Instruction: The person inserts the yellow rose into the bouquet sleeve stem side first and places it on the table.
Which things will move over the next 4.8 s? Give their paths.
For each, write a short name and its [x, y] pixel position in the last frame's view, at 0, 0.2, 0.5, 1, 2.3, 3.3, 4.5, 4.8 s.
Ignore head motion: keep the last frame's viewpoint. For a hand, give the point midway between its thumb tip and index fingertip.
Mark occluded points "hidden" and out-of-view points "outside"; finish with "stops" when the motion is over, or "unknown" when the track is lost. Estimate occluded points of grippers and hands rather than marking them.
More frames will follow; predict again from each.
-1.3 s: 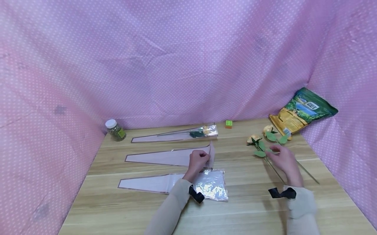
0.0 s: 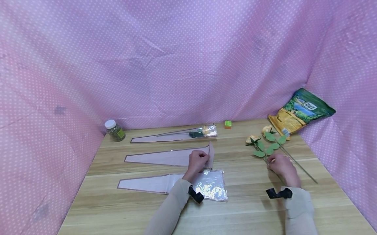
yellow rose: [265, 157] [266, 157] [267, 155] [266, 148] [263, 138] [247, 138] [240, 142] [237, 144]
right hand: [270, 166] [271, 165] [270, 163] [265, 154] [257, 141] [240, 139] [231, 143] [230, 144]

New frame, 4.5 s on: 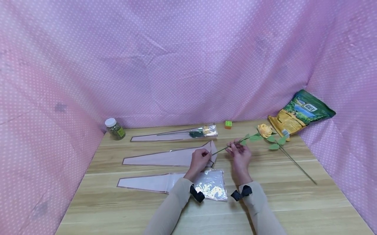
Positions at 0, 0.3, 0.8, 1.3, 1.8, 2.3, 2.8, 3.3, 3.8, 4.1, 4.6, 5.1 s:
yellow rose: [240, 142] [238, 144] [237, 145] [236, 145] [235, 144] [235, 144] [230, 145] [225, 145] [224, 143] [223, 143] stops
left hand: [211, 157] [212, 155] [213, 154] [215, 153] [214, 153] [214, 152] [217, 151] stops
right hand: [232, 143] [230, 144] [228, 145] [226, 145] [230, 144] [233, 144] [229, 144] [224, 144] [229, 145] [232, 144] [236, 140] [232, 142]

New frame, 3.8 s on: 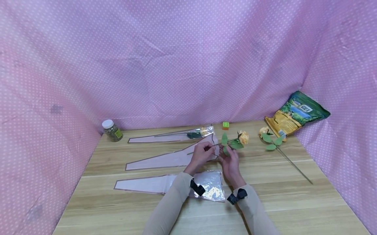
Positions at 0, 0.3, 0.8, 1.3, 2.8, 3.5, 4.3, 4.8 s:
yellow rose: [221, 144] [220, 144] [221, 145] [219, 145] [214, 149] stops
left hand: [214, 150] [213, 150] [214, 151] [214, 151] [218, 155] [204, 148] [206, 154] [206, 154]
right hand: [226, 146] [229, 145] [233, 141] [229, 143] [223, 145] [225, 145] stops

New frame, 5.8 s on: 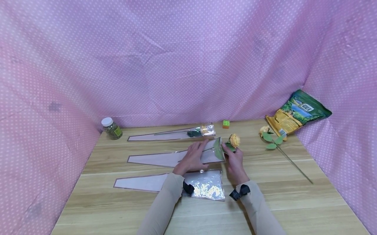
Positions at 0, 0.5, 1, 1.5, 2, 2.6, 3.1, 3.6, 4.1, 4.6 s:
yellow rose: [214, 148] [213, 149] [212, 151] [212, 152] [210, 152] [207, 154] [204, 154] stops
right hand: [223, 144] [228, 142] [234, 141] [237, 141] [233, 142] [229, 146] [227, 148] [225, 150] [224, 150] [222, 152]

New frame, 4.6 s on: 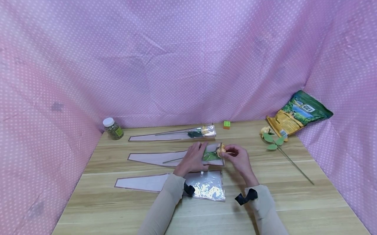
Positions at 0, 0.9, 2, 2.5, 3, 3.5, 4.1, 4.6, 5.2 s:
yellow rose: [202, 155] [204, 157] [186, 151] stops
left hand: [208, 156] [207, 155] [204, 149] [202, 150] [199, 152] [192, 174] [194, 195] [198, 199] unknown
right hand: [223, 153] [223, 148] [217, 156] [217, 156] [224, 160] [224, 174] [219, 186] [218, 183] [220, 176]

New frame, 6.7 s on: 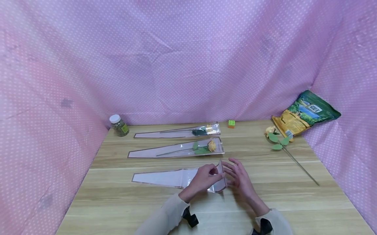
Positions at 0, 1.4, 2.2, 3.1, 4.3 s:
right hand: [231, 163] [228, 167] [227, 170] [229, 177] [234, 172]

